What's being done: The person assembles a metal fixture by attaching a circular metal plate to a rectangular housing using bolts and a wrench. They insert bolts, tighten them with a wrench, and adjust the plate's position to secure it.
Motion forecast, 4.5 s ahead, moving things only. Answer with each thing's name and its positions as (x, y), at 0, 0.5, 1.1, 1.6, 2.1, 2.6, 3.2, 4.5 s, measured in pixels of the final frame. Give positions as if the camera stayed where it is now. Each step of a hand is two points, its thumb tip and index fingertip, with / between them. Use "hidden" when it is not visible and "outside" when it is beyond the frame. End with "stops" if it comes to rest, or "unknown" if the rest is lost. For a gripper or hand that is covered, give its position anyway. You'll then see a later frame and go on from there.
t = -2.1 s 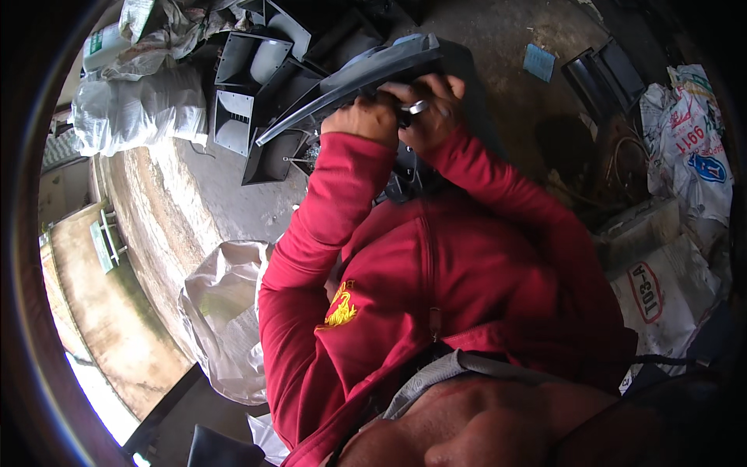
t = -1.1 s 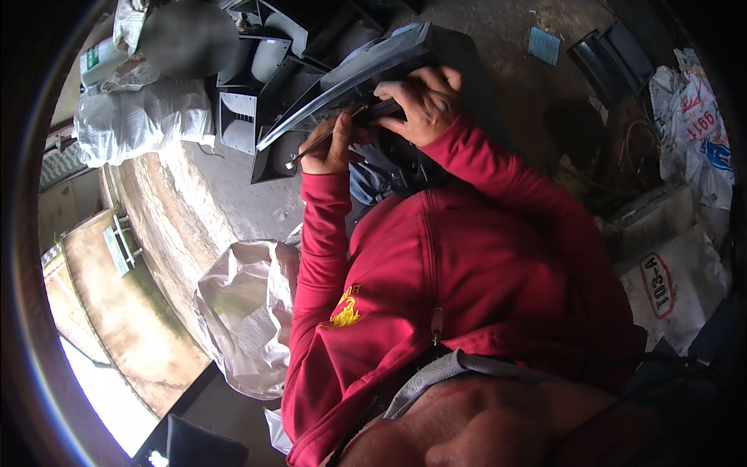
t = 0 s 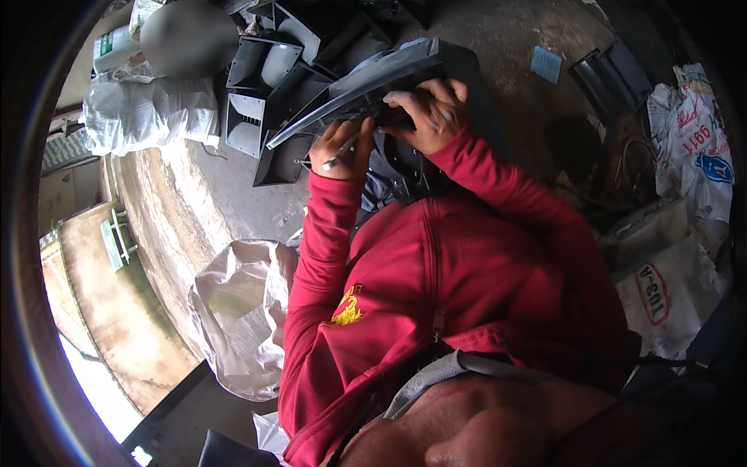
black housing with attached bracket: (360, 84) (363, 90) (358, 84) (365, 87) (360, 84) (366, 83) (376, 95) (402, 121)
silver wrench: (343, 151) (364, 147) (358, 140) (368, 142) (315, 149) (408, 117) (349, 162) (372, 95)
left hand: (369, 126)/(365, 114) (383, 123)/(377, 114) (378, 118)/(372, 108) (386, 116)/(377, 115) (351, 118)/(358, 117) (396, 114)/(397, 110) (375, 126)/(376, 118) (345, 97)/(337, 83)
right hand: (391, 129)/(388, 101) (393, 127)/(395, 101) (389, 123)/(387, 97) (396, 124)/(394, 101) (392, 129)/(394, 100) (395, 122)/(395, 92) (394, 128)/(403, 113) (424, 105)/(436, 83)

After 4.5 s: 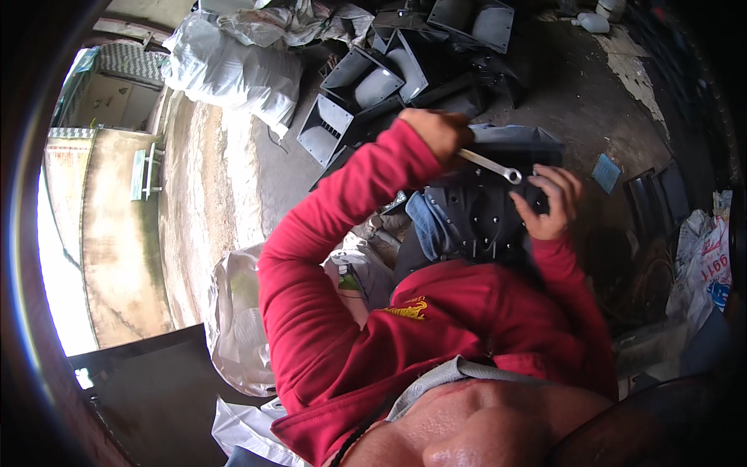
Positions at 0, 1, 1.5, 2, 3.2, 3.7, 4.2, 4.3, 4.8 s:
black housing with attached bracket: (490, 193) (347, 89) (350, 82) stops
silver wrench: (484, 163) (402, 162) (378, 162) hidden hidden (364, 176) (436, 232) (438, 229) (405, 237)
black rectangular slotted housing: (654, 204) (654, 204) (653, 201) (642, 201) (612, 219) (625, 212) (552, 139) (518, 139) (471, 177)
left hand: (461, 155)/(459, 140) (311, 91)/(312, 91) (390, 188)/(393, 187) (392, 209)/(394, 212) (366, 243)/(369, 244) (365, 204)/(369, 203) (441, 240)/(440, 229) (439, 240)/(436, 230) (406, 250)/(394, 250)
right hand: (520, 189)/(538, 176) (565, 265)/(582, 259) (624, 221)/(646, 209) (650, 205)/(658, 194) (593, 238)/(601, 218) (627, 224)/(631, 216) (605, 174)/(588, 162) (574, 178)/(556, 169) (481, 207)/(469, 212)

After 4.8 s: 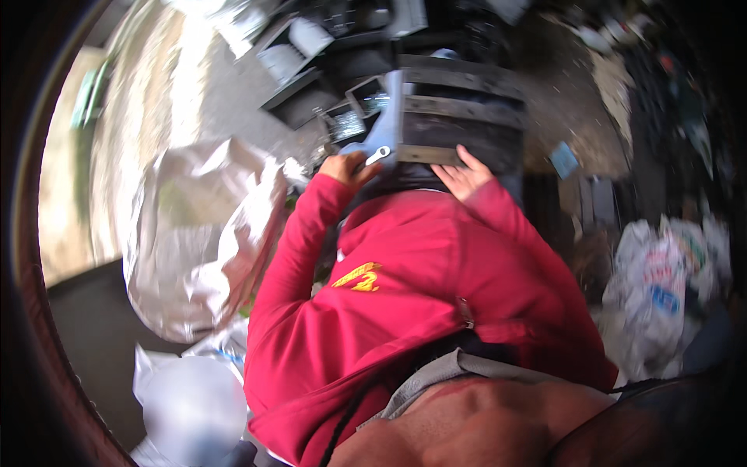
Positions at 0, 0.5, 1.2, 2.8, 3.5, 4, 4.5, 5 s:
silver wrench: (372, 159) hidden hidden hidden (346, 110) (410, 83) (413, 79) (409, 72)
black rectangular slotted housing: (460, 114) (467, 121) (467, 121) (474, 152) stops
black circular plate with bracket: hidden hidden (240, 234) (484, 78) (484, 82) (519, 110) (528, 111) (508, 100)
open white woven sack: (204, 233) (230, 224) (223, 250) (227, 202) stops
left hand: (378, 167)/(362, 167) (249, 220)/(245, 215) (234, 229)/(229, 221) (427, 130)/(431, 75) (285, 106)/(283, 112) (427, 77)/(423, 96) (435, 76)/(434, 86) (431, 72)/(429, 81)
right hand: (460, 148)/(444, 151) (542, 140)/(531, 133) (558, 143)/(548, 134) (512, 138)/(522, 74) (517, 146)/(527, 91) (524, 156)/(526, 115) stops

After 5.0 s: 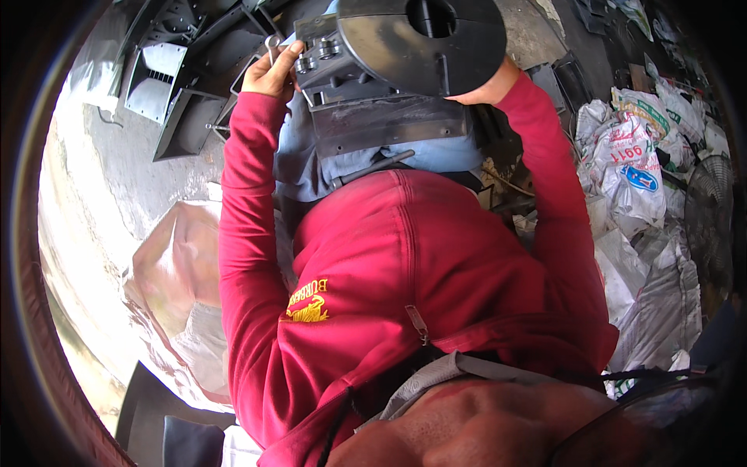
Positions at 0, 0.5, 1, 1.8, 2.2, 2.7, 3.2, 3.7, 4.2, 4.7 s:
silver wrench: (273, 54) (271, 53) (271, 54) (232, 111) (223, 127) stops
black rectangular slotted housing: (385, 111) (388, 109) (390, 113) (364, 45) stops
black circular plate with bracket: (411, 35) (396, 26) (395, 31) (437, 55) (421, 46) stops
handful of silver bolts: hidden hidden hidden hidden hidden hidden hidden (220, 81) (344, 149) (348, 153)
left hand: (299, 44)/(301, 55) (295, 43)/(297, 57) (291, 44)/(295, 50) (218, 101)/(219, 98) (269, 84)/(262, 90) (274, 85)/(268, 87) (274, 90)/(271, 93) (223, 85)/(229, 77) (230, 86)/(236, 81) (270, 120)/(253, 110)
right hand: (451, 95)/(444, 40) (450, 93)/(450, 30) (452, 94)/(453, 27) (510, 90)/(507, 34) (473, 189)/(432, 164) (433, 161)/(400, 146) (417, 146)/(386, 137) (329, 121)/(295, 154) (333, 121)/(304, 143) (339, 130)/(313, 153)

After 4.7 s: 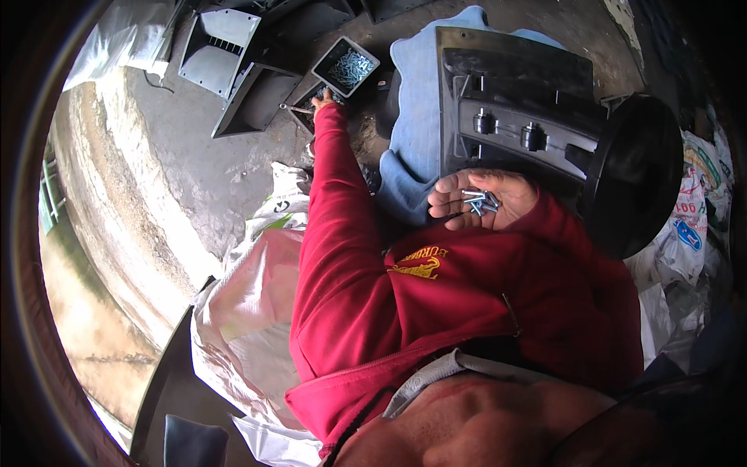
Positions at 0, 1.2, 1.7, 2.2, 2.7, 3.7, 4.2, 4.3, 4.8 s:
handful of silver bolts: (480, 201) (501, 204) (489, 206) (489, 204) (493, 215) (497, 197) hidden hidden hidden
small silver nuts: hidden (510, 214) (497, 196) (495, 197) (496, 206) hidden hidden hidden hidden
left hand: (345, 106)/(326, 92) (500, 218)/(524, 203) (489, 210)/(502, 196) (487, 214)/(503, 200) (469, 207)/(471, 193) (451, 177)/(457, 156) (418, 79)/(444, 52) (418, 78)/(444, 54) (426, 79)/(453, 59)
right hand: (474, 174)/(437, 188) (506, 163)/(469, 175) (488, 162)/(468, 175) (486, 159)/(457, 183) (478, 177)/(461, 197) (479, 173)/(463, 167) (474, 147)/(459, 147) stops

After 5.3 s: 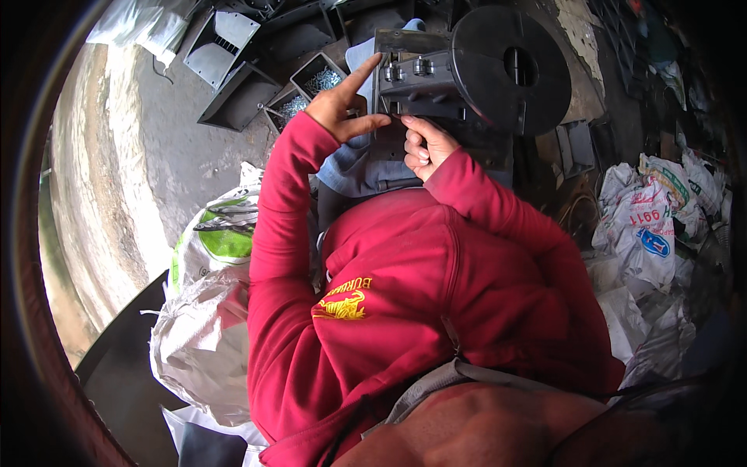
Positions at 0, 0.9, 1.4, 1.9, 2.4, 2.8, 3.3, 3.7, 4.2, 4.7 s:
left hand: (382, 120)/(374, 55) (389, 115)/(389, 46) (388, 118)/(387, 49) (370, 97)/(358, 73) (357, 113)/(352, 106) (379, 112)/(372, 95) (385, 110)/(372, 102) (377, 110)/(380, 98) (367, 112)/(372, 102) (373, 111)/(375, 104)
right hand: (407, 118)/(410, 125) (420, 103)/(426, 133) (419, 108)/(419, 124) (415, 107)/(413, 120) (411, 106)/(423, 128) (406, 109)/(413, 123) (398, 117)/(399, 127) (403, 109)/(404, 124) (401, 103)/(401, 133) (405, 101)/(398, 122)

